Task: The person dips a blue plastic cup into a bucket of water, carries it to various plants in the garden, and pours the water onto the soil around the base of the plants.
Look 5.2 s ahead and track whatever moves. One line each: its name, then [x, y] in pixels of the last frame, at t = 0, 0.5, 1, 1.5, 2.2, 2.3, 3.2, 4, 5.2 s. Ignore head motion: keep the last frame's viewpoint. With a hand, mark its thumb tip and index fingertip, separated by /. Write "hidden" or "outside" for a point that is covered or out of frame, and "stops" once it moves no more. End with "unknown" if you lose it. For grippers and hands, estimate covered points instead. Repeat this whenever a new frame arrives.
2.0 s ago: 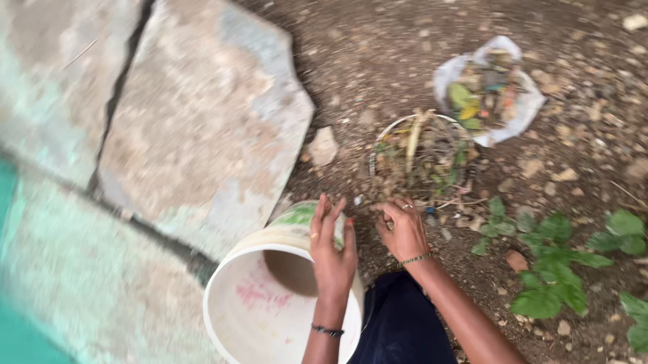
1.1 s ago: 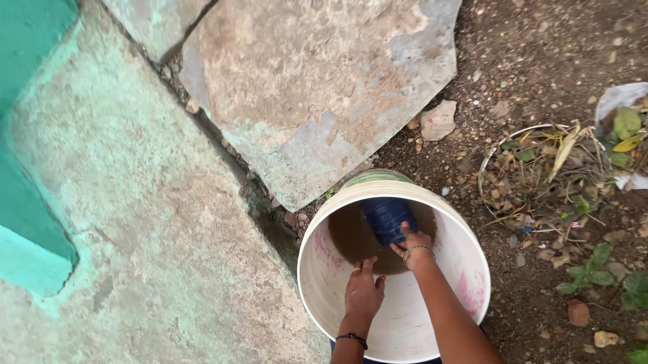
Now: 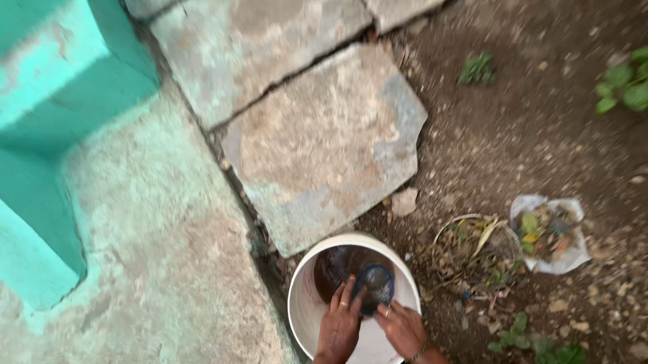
blue ribbed plastic cup: [375, 286] [370, 280] [317, 223] [245, 130] outside outside outside outside outside
left hand: [356, 318]/[359, 293] [359, 311]/[359, 306] [300, 255]/[300, 253] [228, 161]/[237, 156] [253, 3]/outside outside outside outside outside
right hand: [385, 322]/[379, 317] [377, 311]/[369, 305] [335, 259]/[326, 253] [257, 161]/[248, 151] [252, 10]/outside outside outside outside outside

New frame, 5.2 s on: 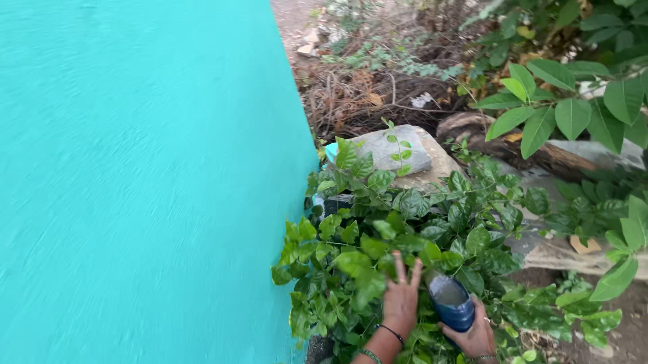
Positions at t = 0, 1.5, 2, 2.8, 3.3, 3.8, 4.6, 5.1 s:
blue ribbed plastic cup: [452, 302] [455, 291] [459, 293] [455, 305] [458, 313] [467, 318] [462, 325] [463, 328]
left hand: [405, 296]/[415, 255] [407, 314]/[400, 289] [403, 287]/[394, 270] [404, 252]/[397, 251] [398, 249]/[388, 247] [393, 254]/[385, 252] [422, 307]/[420, 309] [435, 325]/[422, 311]
right hand: [438, 323]/[471, 293] [443, 309]/[474, 286] [445, 310]/[478, 287] [443, 327]/[473, 300] [447, 336]/[478, 307] [460, 343]/[488, 309] [457, 350]/[479, 313] [454, 352]/[479, 316]

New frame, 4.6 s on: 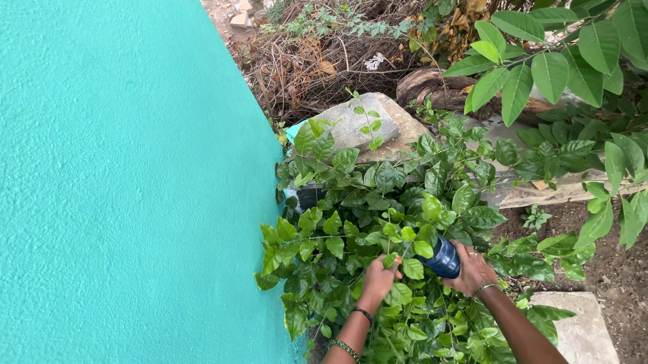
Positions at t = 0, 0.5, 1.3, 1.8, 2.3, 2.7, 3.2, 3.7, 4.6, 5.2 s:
blue ribbed plastic cup: [441, 258] [443, 260] [442, 254] [442, 253] [438, 255] [438, 255] [449, 255] [450, 252] [506, 258] [580, 338]
left hand: [399, 260]/[398, 260] [416, 275]/[401, 264] [414, 288]/[401, 266] [400, 281]/[381, 261] [396, 281]/[377, 261] [387, 280]/[371, 259] [396, 274]/[385, 256] [412, 269]/[399, 264] [441, 303]/[436, 295] outside/[517, 346]
right hand: [444, 284]/[453, 240] [442, 287]/[453, 242] [444, 282]/[452, 236] [441, 282]/[448, 234] [440, 284]/[442, 236] [439, 285]/[441, 237] [449, 283]/[445, 235] [447, 281]/[460, 233] [507, 288]/[523, 236] outside/[608, 320]

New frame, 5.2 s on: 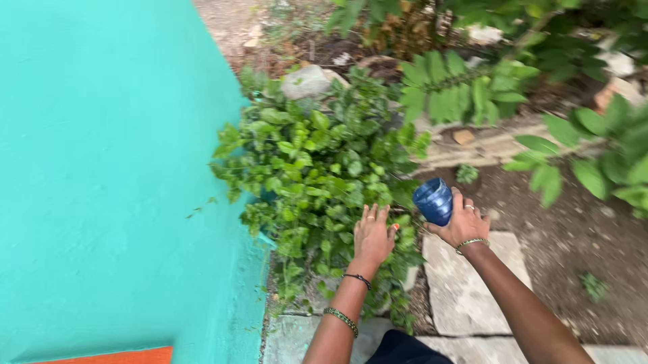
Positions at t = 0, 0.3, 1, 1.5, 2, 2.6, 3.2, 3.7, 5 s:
blue ribbed plastic cup: [434, 202] [487, 251] outside outside outside outside outside hidden outside
left hand: [393, 227]/[386, 204] [437, 282]/[428, 254] outside/[615, 342] outside/[647, 328] outside outside outside outside outside
right hand: [426, 229]/[454, 187] [473, 278]/[512, 241] outside outside outside outside outside outside outside

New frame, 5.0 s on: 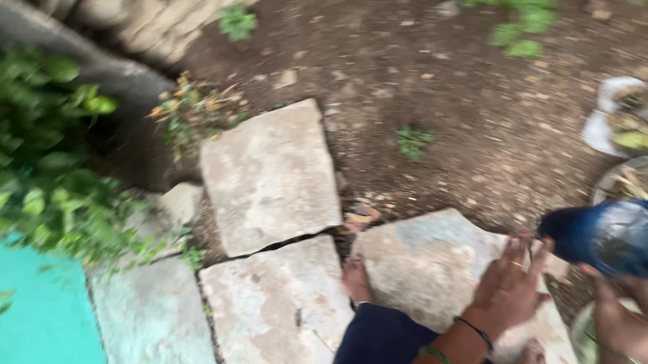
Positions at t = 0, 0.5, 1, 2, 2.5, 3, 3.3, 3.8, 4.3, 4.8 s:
blue ribbed plastic cup: [597, 239] [374, 152] [277, 120] [270, 55] [288, 52] [297, 42] [296, 43] [276, 47] [271, 52] [271, 54]
left hand: [552, 299]/[545, 238] [364, 199]/[336, 168] [288, 122]/[286, 113] [281, 70]/[273, 61] [297, 69]/[276, 55] [300, 70]/[289, 46] [304, 67]/[287, 46] [285, 66]/[274, 48] [278, 68]/[266, 52] [278, 69]/[267, 54]
right hand: [573, 271]/[594, 272] [364, 192]/[378, 187] [307, 142]/[314, 133] [266, 72]/[270, 60] [280, 69]/[297, 38] [287, 53]/[305, 27] [285, 59]/[304, 32] [276, 65]/[287, 32] stops

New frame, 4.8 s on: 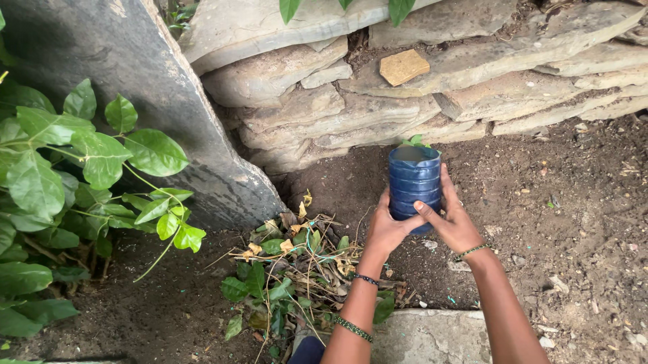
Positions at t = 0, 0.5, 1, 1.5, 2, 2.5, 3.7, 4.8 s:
blue ribbed plastic cup: [415, 187] [414, 186] [409, 180] [418, 177] [418, 174] [415, 173] [407, 175] [397, 175]
left hand: [428, 217]/[398, 183] [426, 217]/[398, 181] [422, 211]/[391, 175] [431, 206]/[399, 171] [429, 204]/[397, 168] [428, 204]/[396, 169] [419, 206]/[392, 172] [409, 203]/[383, 170]
right hand: [418, 205]/[448, 165] [426, 203]/[446, 166] [431, 208]/[439, 171] [439, 204]/[448, 166] [423, 207]/[449, 166] [396, 212]/[450, 167] [392, 208]/[445, 170] [380, 208]/[435, 168]

